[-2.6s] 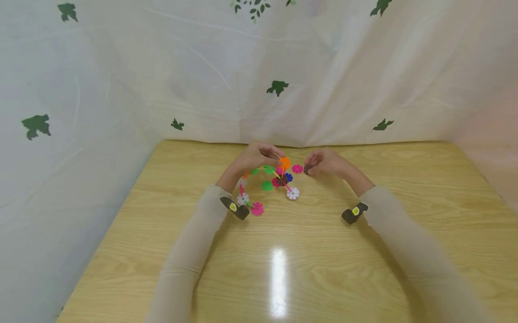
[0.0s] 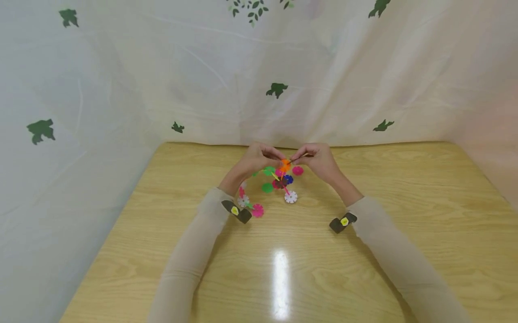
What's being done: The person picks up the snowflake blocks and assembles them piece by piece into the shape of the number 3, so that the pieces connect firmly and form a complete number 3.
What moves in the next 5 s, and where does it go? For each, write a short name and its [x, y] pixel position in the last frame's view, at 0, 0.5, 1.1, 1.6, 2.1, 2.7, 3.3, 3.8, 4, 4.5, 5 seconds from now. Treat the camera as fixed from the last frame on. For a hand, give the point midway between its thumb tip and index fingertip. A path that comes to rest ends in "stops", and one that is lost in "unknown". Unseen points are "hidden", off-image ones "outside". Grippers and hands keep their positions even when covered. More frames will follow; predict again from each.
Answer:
pink snowflake block: [298, 170] [298, 170] [298, 170] [300, 172] [303, 158] [299, 158] stops
right hand: [293, 160] [297, 154] [300, 168] [302, 174] [302, 156] stops

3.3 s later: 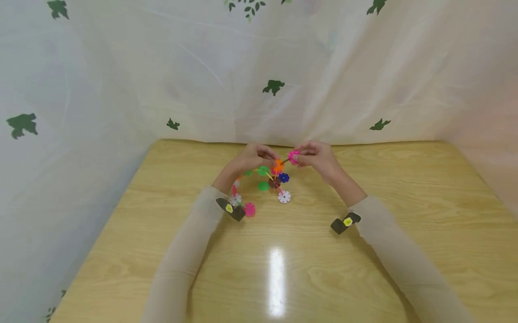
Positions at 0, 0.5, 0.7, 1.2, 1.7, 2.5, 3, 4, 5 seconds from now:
multicolored snowflake block chain: [264, 171] [264, 171] [264, 172] [265, 171] [264, 173] [264, 183] stops
brown snowflake block: [286, 161] [286, 162] [287, 163] [286, 162] [286, 162] [282, 169] [278, 170] [273, 168] [273, 168]
pink snowflake block: [294, 157] [294, 159] [295, 159] [293, 158] [293, 158] [288, 162] [282, 161] [277, 159] [277, 159]
blue snowflake block: [284, 178] [284, 178] [284, 178] [284, 178] [284, 178] [284, 178] [284, 178] [286, 177] [289, 157]
right hand: [295, 153] [295, 155] [295, 155] [294, 154] [295, 154] [292, 158] [287, 157] [287, 178] [291, 154]

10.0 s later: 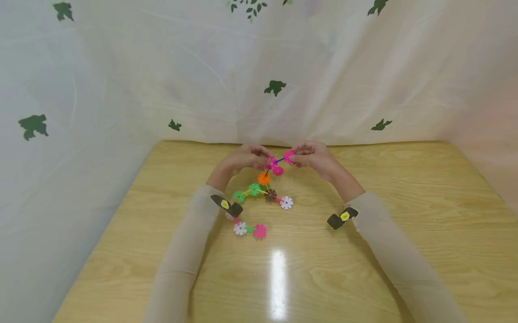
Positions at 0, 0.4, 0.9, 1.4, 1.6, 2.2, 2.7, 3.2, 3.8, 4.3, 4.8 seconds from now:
pink snowflake block: [278, 170] [278, 170] [278, 170] [278, 170] [278, 170] [278, 170] [278, 170] [278, 170] [277, 170] [286, 173] [294, 155]
right hand: [292, 155] [290, 154] [291, 154] [291, 154] [292, 153] [291, 154] [291, 153] [291, 158] [280, 172] [286, 174] [296, 154]

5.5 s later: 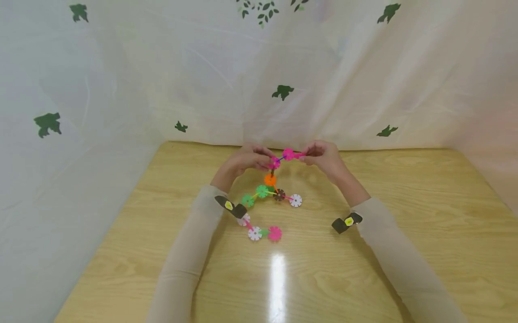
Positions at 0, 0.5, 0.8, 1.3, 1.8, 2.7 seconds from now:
multicolored snowflake block chain: [262, 192] [264, 193] [270, 202] [275, 208] stops
brown snowflake block: [272, 172] [274, 174] [276, 182] [279, 187] [276, 186] [274, 186]
pink snowflake block: [275, 163] [277, 165] [276, 172] [278, 177] [275, 177] [273, 177]
blue snowflake block: [282, 159] [284, 160] [282, 165] [283, 169] [280, 169] [279, 169]
left hand: [274, 160] [278, 162] [283, 160] [286, 162] [285, 161] [282, 160]

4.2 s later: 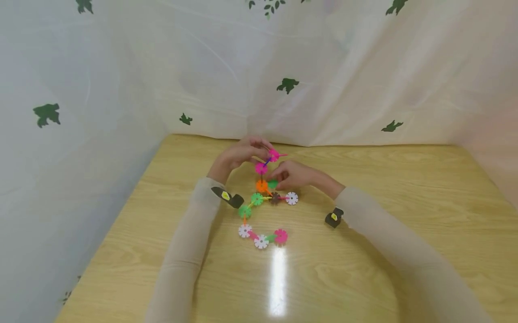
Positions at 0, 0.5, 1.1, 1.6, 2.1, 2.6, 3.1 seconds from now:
green snowflake block: [273, 185] [291, 182] [301, 178] [301, 159] stops
right hand: [273, 185] [290, 183] [301, 179] [303, 156] stops

